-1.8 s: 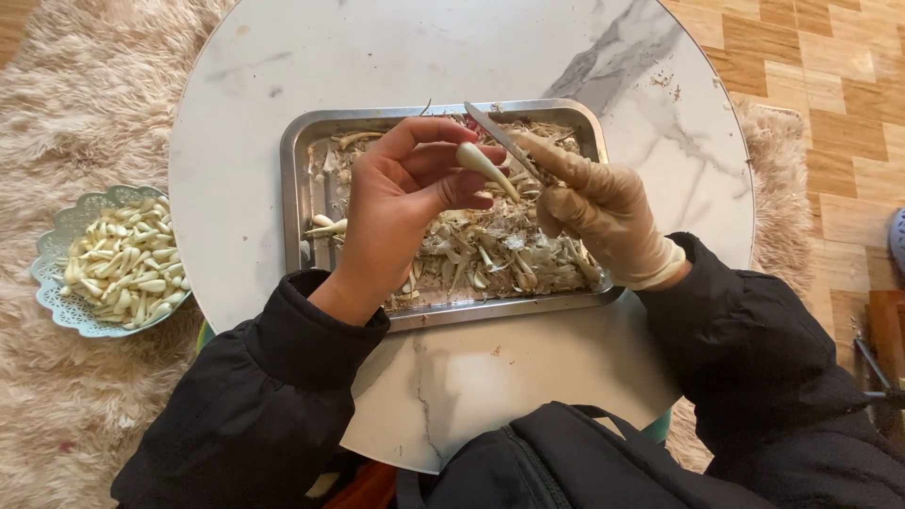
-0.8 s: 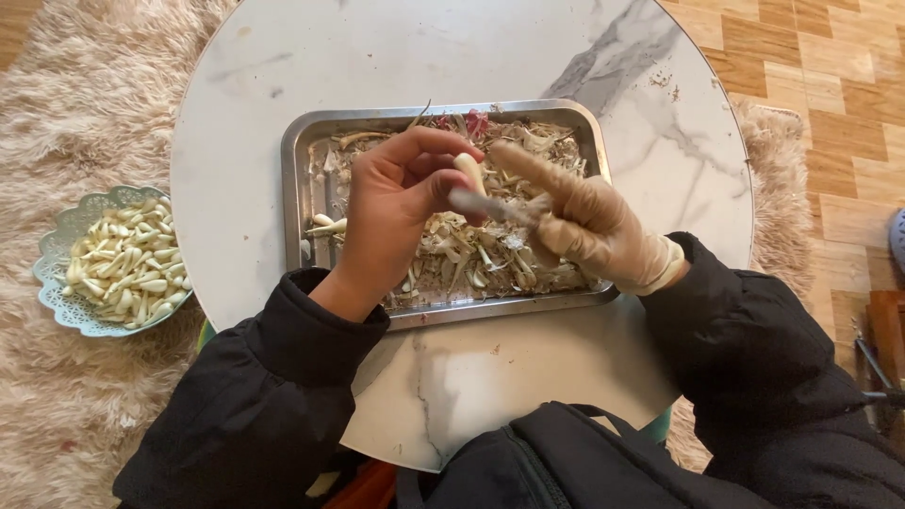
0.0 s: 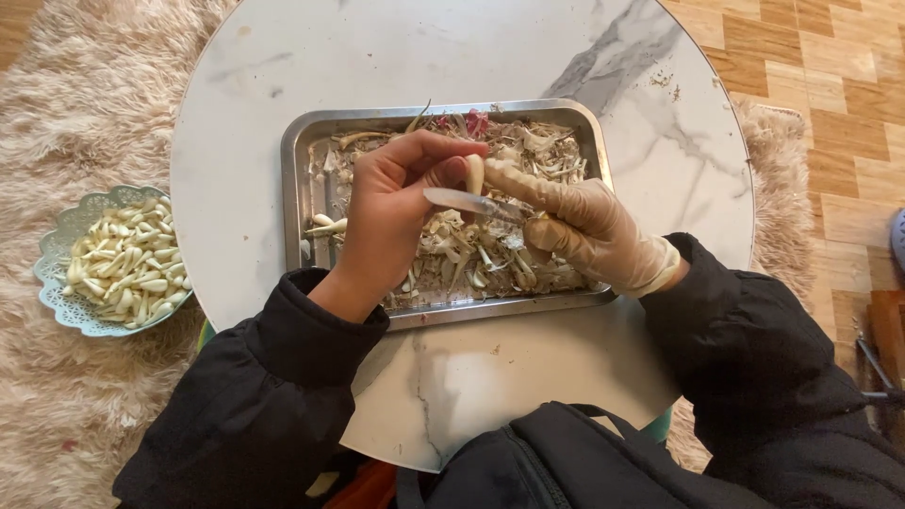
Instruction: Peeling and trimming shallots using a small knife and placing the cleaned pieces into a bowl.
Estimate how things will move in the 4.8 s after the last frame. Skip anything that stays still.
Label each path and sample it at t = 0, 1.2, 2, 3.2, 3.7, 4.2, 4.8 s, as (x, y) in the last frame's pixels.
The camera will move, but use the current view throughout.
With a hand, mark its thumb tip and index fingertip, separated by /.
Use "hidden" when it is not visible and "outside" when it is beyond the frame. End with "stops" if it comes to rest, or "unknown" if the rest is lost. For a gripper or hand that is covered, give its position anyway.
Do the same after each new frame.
small knife with yellow handle: (495, 211) (497, 182) (490, 201) (487, 209) (488, 211) (495, 179) (493, 184)
white shallot with long stem: (474, 175) (492, 172) (483, 178) (482, 177) (485, 177) (494, 198) (485, 201)
left hand: (466, 170)/(477, 151) (476, 182)/(496, 143) (475, 188)/(481, 157) (482, 194)/(480, 152) (483, 198)/(486, 147) (482, 191)/(493, 152) (472, 183)/(485, 158)
right hand: (529, 237)/(496, 186) (528, 224)/(505, 164) (523, 237)/(497, 171) (523, 247)/(498, 174) (519, 246)/(501, 155) (533, 227)/(509, 172) (527, 228)/(502, 173)

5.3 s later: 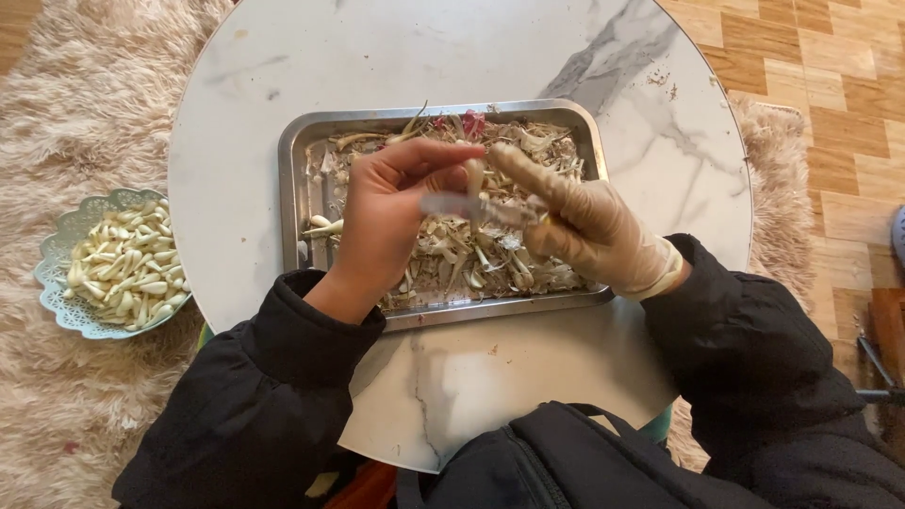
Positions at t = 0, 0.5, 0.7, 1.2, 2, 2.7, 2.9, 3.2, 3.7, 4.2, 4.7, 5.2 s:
small knife with yellow handle: (492, 211) (474, 235) (471, 228) (481, 217) (479, 208) (499, 166) (519, 125) (515, 177) (489, 179) (491, 160) (489, 163) (510, 123)
white shallot with long stem: (474, 181) (472, 177) (473, 178) (474, 177) (474, 177) (485, 196) (486, 193) (481, 180) (479, 165) stops
left hand: (465, 191)/(470, 148) (464, 173)/(474, 147) (464, 176)/(472, 149) (466, 174)/(477, 147) (469, 191)/(472, 147) (481, 200)/(481, 159) (485, 208)/(490, 159) (477, 189)/(476, 148) (474, 191)/(473, 143) (481, 190)/(474, 139) (477, 186)/(464, 140) (482, 197)/(477, 137)
right hand: (528, 251)/(508, 158) (513, 264)/(479, 216) (515, 256)/(483, 222) (528, 249)/(484, 215) (515, 243)/(486, 205) (534, 206)/(518, 166) (552, 184)/(548, 139) (540, 224)/(527, 127) (519, 220)/(498, 169) (536, 212)/(506, 160) (527, 215)/(505, 164) (553, 193)/(537, 137)

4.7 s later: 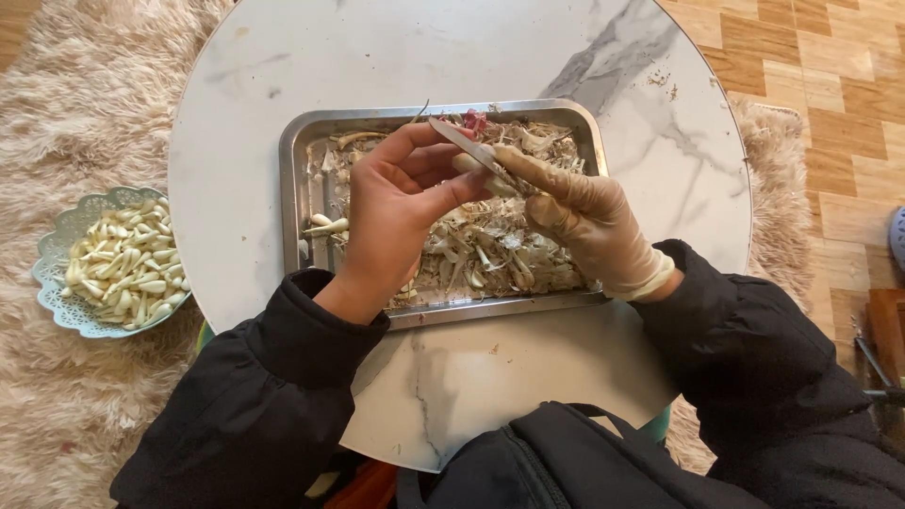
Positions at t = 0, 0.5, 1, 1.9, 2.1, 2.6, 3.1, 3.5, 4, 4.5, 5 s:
small knife with yellow handle: (491, 163) (512, 123) (551, 107) (490, 179) (497, 162) (488, 192) (498, 156) (516, 135) (498, 216) (497, 190) (526, 126)
white shallot with long stem: (477, 168) (482, 171) (485, 177) (489, 176) (485, 177) (487, 171) (486, 185) (493, 194) (498, 190) (492, 190) (486, 191)
left hand: (479, 186)/(466, 139) (483, 196)/(479, 136) (476, 197)/(485, 157) (477, 200)/(482, 156) (471, 199)/(480, 161) (472, 192)/(487, 153) (481, 190)/(500, 171) (485, 194)/(510, 162) (491, 199)/(513, 171) (472, 214)/(496, 183) (493, 192)/(507, 181)
right hand: (528, 214)/(507, 164) (555, 193)/(539, 137) (567, 180)/(566, 121) (524, 212)/(501, 169) (540, 208)/(509, 160) (520, 222)/(501, 158) (524, 198)/(515, 147) (537, 180)/(529, 126) (519, 243)/(502, 163) (523, 228)/(507, 177) (549, 156)/(546, 129)

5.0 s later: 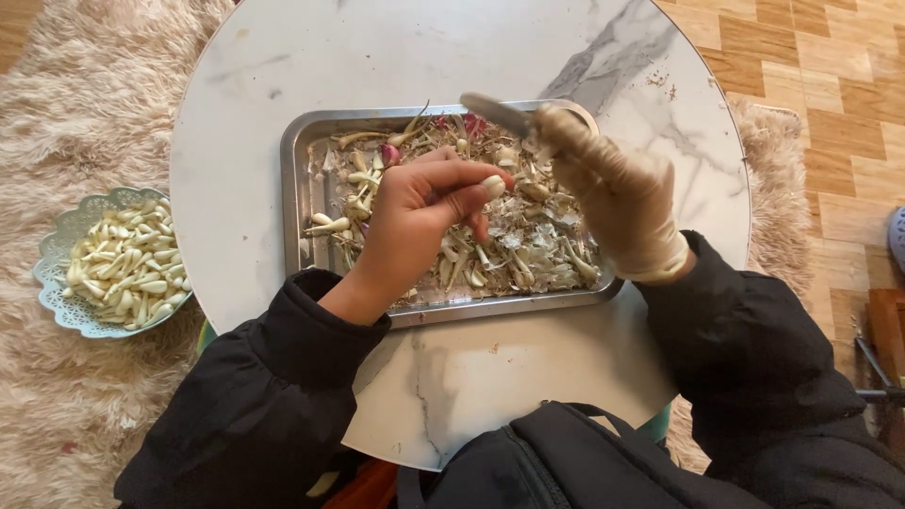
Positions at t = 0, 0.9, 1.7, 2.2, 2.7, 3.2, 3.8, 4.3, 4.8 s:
small knife with yellow handle: (526, 126) (504, 185) (519, 182) (510, 190) (511, 201) (511, 201) (505, 190) (526, 185) (508, 174)
white shallot with long stem: (486, 191) hidden (488, 143) (521, 171) (533, 190) (526, 186) (526, 180) (492, 180) (491, 183)
left hand: (493, 192)/(507, 181) (485, 204)/(498, 185) (472, 172)/(469, 129) (490, 196)/(514, 175) (506, 204)/(531, 212) (500, 197)/(520, 197) (491, 191)/(506, 226) (493, 195)/(501, 176) (495, 199)/(497, 188)
right hand: (548, 156)/(546, 129) (523, 215)/(507, 162) (533, 224)/(533, 120) (545, 234)/(513, 174) (528, 236)/(539, 206) (540, 233)/(534, 200) (537, 226)/(541, 199) (547, 227)/(543, 100) (535, 217)/(519, 159)

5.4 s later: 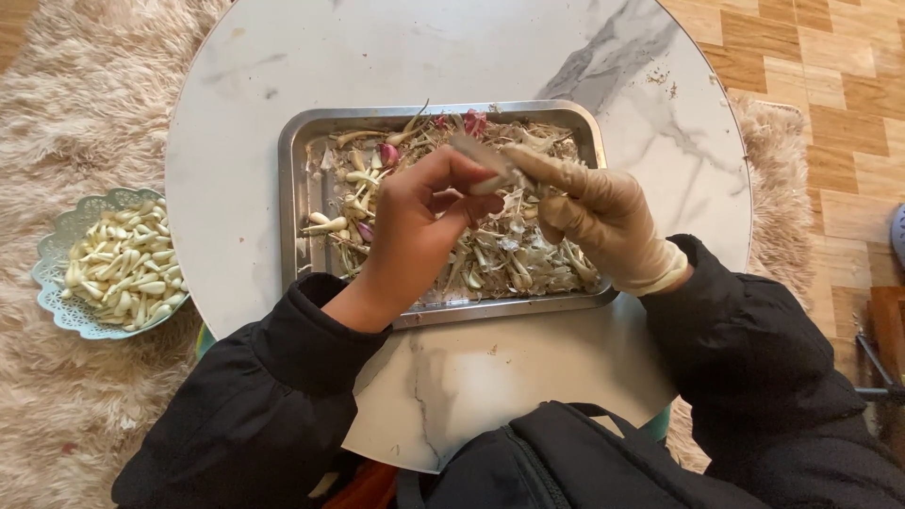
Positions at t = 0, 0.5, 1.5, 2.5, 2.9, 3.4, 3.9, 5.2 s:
small knife with yellow handle: (509, 171) (511, 185) (530, 139) (496, 202) (499, 190) (518, 161) (530, 154) (526, 170)
white shallot with long stem: (488, 184) (484, 187) (480, 175) (484, 176) (479, 168) (478, 163) hidden hidden
left hand: (495, 203)/(491, 184) (501, 198)/(492, 195) (495, 193)/(481, 172) (481, 205)/(504, 129) (481, 191)/(492, 147) (476, 175)/(496, 168) (28, 230)/(1, 209) (462, 233)/(449, 237)
right hand: (545, 215)/(521, 163) (536, 232)/(519, 134) (554, 190)/(546, 130) (522, 244)/(499, 170) (528, 228)/(506, 154) (543, 207)/(529, 148) (555, 204)/(528, 144) (545, 201)/(556, 183)

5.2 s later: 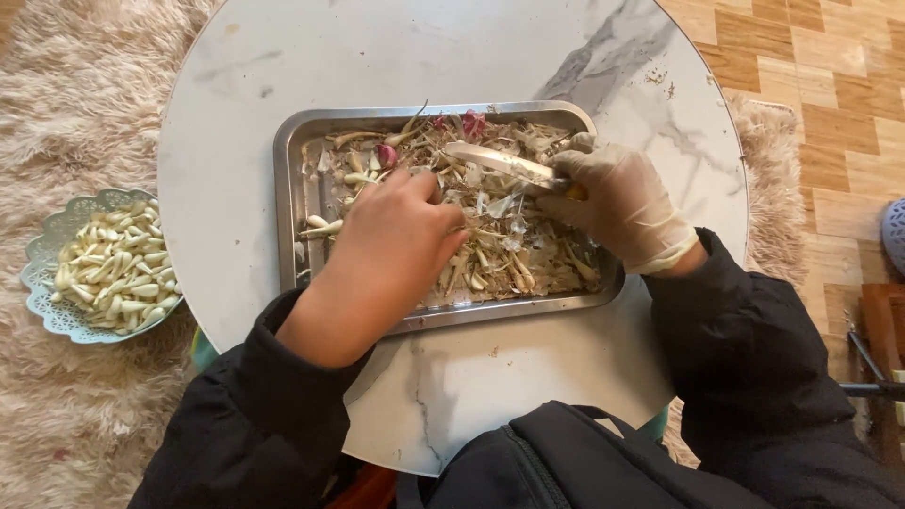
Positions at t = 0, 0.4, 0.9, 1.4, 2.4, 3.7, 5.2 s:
small knife with yellow handle: (523, 170) (528, 173) (558, 151) (554, 158) (518, 120) (472, 186) (540, 142)
slender shallot with brownish skin: hidden (500, 187) (518, 196) (523, 196) (476, 160) (486, 197) (488, 160)
left hand: (460, 231)/(447, 235) (490, 195)/(498, 180) (495, 200)/(501, 192) (504, 213)/(512, 190) (473, 185)/(480, 158) (474, 212)/(481, 222) (472, 176)/(495, 172)
right hand: (543, 199)/(553, 181) (534, 213)/(530, 179) (547, 212)/(542, 179) (539, 219)/(532, 182) (572, 176)/(534, 104) (524, 215)/(492, 172) (548, 218)/(548, 131)

